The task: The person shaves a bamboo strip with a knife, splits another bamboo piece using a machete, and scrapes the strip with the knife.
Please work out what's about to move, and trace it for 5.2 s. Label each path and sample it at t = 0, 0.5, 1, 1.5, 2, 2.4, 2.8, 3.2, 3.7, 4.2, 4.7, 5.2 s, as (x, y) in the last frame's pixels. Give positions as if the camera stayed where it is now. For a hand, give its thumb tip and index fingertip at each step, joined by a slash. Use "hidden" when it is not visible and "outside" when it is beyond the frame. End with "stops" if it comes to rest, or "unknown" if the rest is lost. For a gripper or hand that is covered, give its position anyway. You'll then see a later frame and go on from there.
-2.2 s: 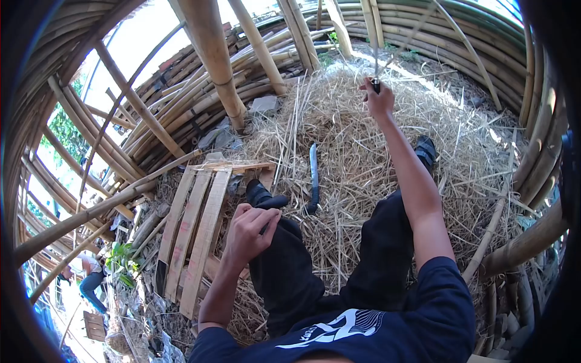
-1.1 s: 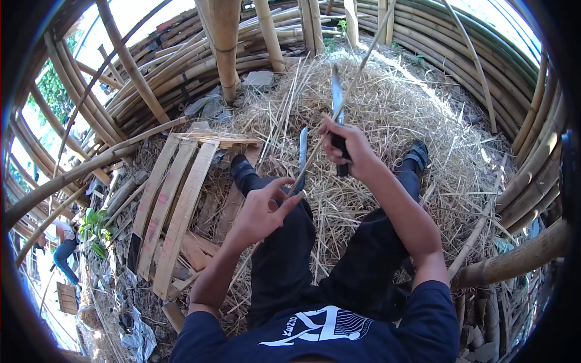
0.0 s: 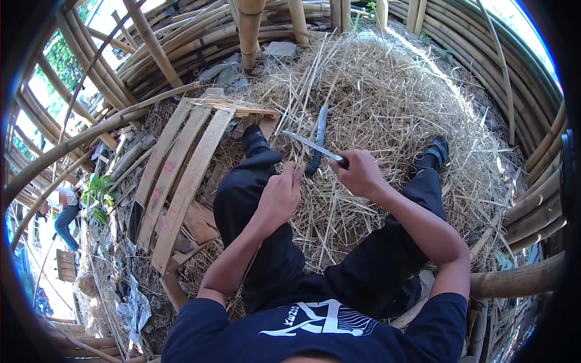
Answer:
black-handled knife: (329, 154) (318, 169) (336, 140) (353, 137) (321, 180) (350, 131) (343, 146) (332, 172) (348, 129) (348, 140) (323, 219) (330, 171)
long thin bamboo strip: (300, 165) (305, 175) (305, 177) (306, 198) (306, 188) (316, 182) (320, 188) (305, 172) (324, 159) (325, 163) (324, 163) (319, 162)
left hand: (302, 169)/(297, 174) (304, 179)/(298, 181) (302, 188)/(297, 191) (300, 216)/(295, 221) (299, 214)/(293, 217) (297, 211)/(298, 223) (294, 246)/(304, 254) (286, 240)/(291, 252) (292, 247)/(295, 259) (290, 247)/(293, 259) (295, 242)/(300, 254) (295, 247)/(298, 260)
right hand: (334, 164)/(342, 168) (332, 174)/(338, 176) (351, 140)/(351, 144) (367, 132)/(367, 135) (340, 174)/(344, 174) (353, 144)/(362, 147) (351, 157)/(360, 161) (349, 178)/(355, 177) (357, 135)/(365, 136) (354, 153)/(358, 154) (330, 229)/(334, 223) (344, 180)/(348, 174)

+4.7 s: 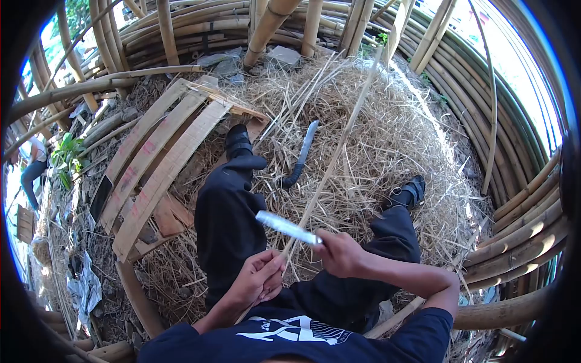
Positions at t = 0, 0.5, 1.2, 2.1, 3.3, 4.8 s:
black-handled knife: (307, 237) (320, 191) (411, 124) (301, 226) (302, 239) (321, 218)
long thin bamboo strip: (322, 184) (317, 182) (307, 169) (295, 206) (309, 209) (308, 211)
left hand: (280, 257)/(283, 270) (278, 262)/(278, 275) (267, 252)/(270, 264) (276, 248)/(279, 255) (285, 254)/(285, 248) (286, 257)/(285, 250)
right hand: (313, 248)/(316, 243) (332, 202)/(338, 198) (411, 128)/(414, 137) (315, 235)/(324, 229) (322, 238)/(331, 236) (330, 228)/(338, 227)

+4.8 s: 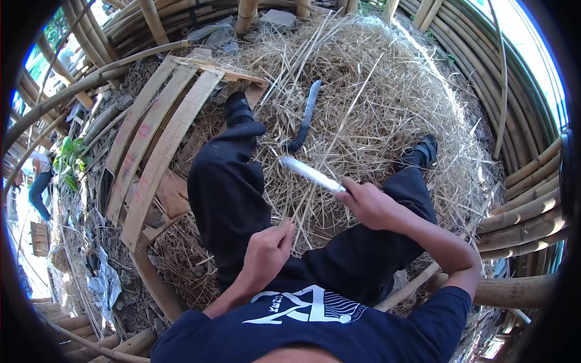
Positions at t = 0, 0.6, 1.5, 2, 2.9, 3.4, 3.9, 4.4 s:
black-handled knife: (329, 184) (356, 147) (350, 160) (404, 125) (407, 97) (395, 102) (337, 139) (331, 144)
long thin bamboo strip: (313, 177) (319, 181) (329, 169) (332, 190) (331, 189) (321, 168) (316, 153) (313, 162)
left hand: (293, 230)/(292, 221) (295, 238)/(292, 233) (299, 231)/(299, 225) (273, 260)/(274, 253) (276, 250)/(278, 253) (323, 171)/(325, 176) (324, 151)/(325, 144) (321, 155)/(322, 148)
right hand: (338, 194)/(348, 193) (362, 161)/(370, 166) (363, 170)/(369, 168) (412, 131)/(415, 134) (392, 97)/(392, 111) (387, 99)/(386, 118) (343, 149)/(355, 155) (344, 152)/(351, 154)

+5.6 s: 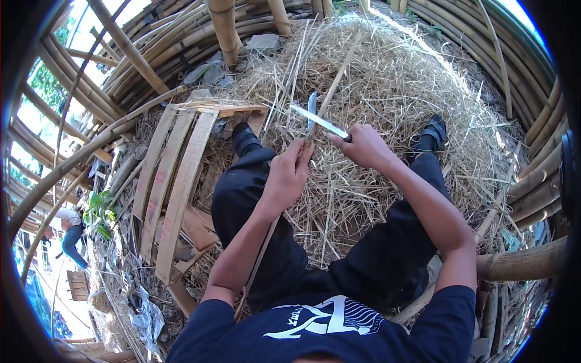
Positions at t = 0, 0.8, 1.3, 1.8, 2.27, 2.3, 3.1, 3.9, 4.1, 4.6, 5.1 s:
black-handled knife: (334, 130) (327, 139) (401, 104) (328, 149) (320, 154) (319, 154) (354, 119) (334, 131) (411, 91) (372, 96) (336, 134)
long thin bamboo strip: (300, 159) (299, 166) (298, 179) (307, 161) (306, 163) (306, 163) (305, 179) (289, 181) (288, 216) (314, 199) (292, 178)
left hand: (310, 152)/(309, 148) (308, 160)/(312, 155) (301, 187)/(306, 178) (313, 157)/(313, 153) (312, 160)/(307, 163) (312, 161)/(308, 163) (307, 189)/(307, 176) (292, 193)/(298, 186) (282, 240)/(289, 233) (306, 214)/(312, 212) (298, 179)/(300, 173)
right hand: (331, 138)/(355, 151) (343, 141)/(348, 142) (402, 115)/(408, 119) (344, 159)/(350, 159) (335, 161)/(342, 162) (334, 159)/(342, 160) (365, 130)/(369, 134) (348, 137)/(354, 138) (407, 100)/(413, 107) (354, 98)/(356, 114) (335, 142)/(349, 150)

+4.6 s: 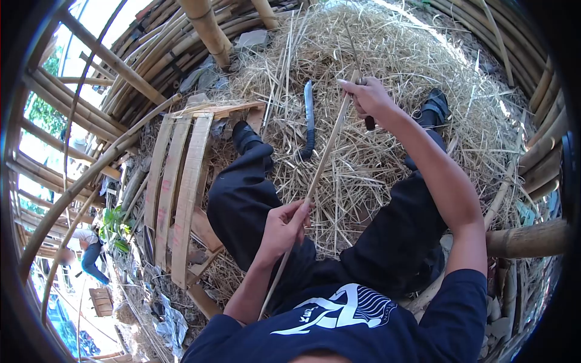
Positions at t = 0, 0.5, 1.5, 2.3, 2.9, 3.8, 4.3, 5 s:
black-handled knife: (360, 76) (327, 120) (313, 150) (325, 122) (339, 91) (346, 88) (309, 158) (314, 159)
long thin bamboo strip: (312, 189) (289, 170) (295, 170) (281, 184) (295, 189) (316, 194) (292, 183) (290, 193)
left hand: (307, 205)/(313, 202) (294, 171)/(296, 165) (299, 177)/(297, 161) (280, 189)/(290, 188) (292, 197)/(301, 200) (313, 207)/(319, 212) (297, 181)/(295, 184) (295, 190)/(295, 188)
right hand: (341, 81)/(346, 97) (327, 129)/(344, 135) (331, 153)/(337, 153) (338, 129)/(343, 132) (349, 103)/(352, 105) (328, 89)/(338, 111) (328, 165)/(334, 163) (330, 155)/(333, 152)

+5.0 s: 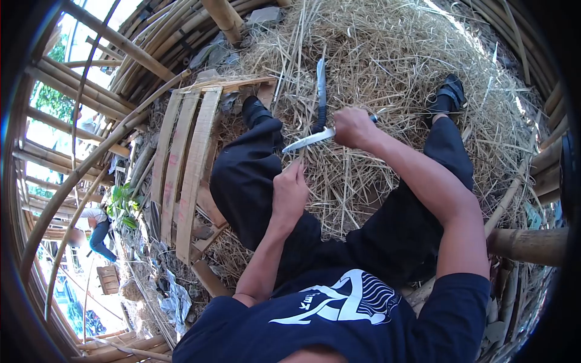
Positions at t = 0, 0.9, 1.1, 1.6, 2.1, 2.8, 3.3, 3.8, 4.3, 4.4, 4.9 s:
black-handled knife: (324, 135) (317, 136) (315, 147) (336, 109) (338, 82) (329, 113) (350, 76) (335, 110) (374, 57) (357, 57) (338, 57)
left hand: (302, 165)/(303, 164) (295, 157)/(296, 158) (303, 158)/(300, 161) (302, 178)/(300, 184) (291, 177)/(296, 172) (295, 177)/(298, 176) (290, 197)/(299, 198) (294, 188)/(299, 193) (289, 201)/(299, 205) (291, 197)/(302, 202) (286, 200)/(298, 206)
right hand: (340, 131)/(344, 129) (336, 141)/(343, 141) (334, 152)/(340, 152) (353, 118)/(358, 118) (352, 98)/(352, 98) (347, 116)/(351, 114) (363, 92)/(367, 93) (353, 113)/(356, 112) (355, 53)/(364, 70) (339, 53)/(345, 67) (326, 61)/(332, 64)

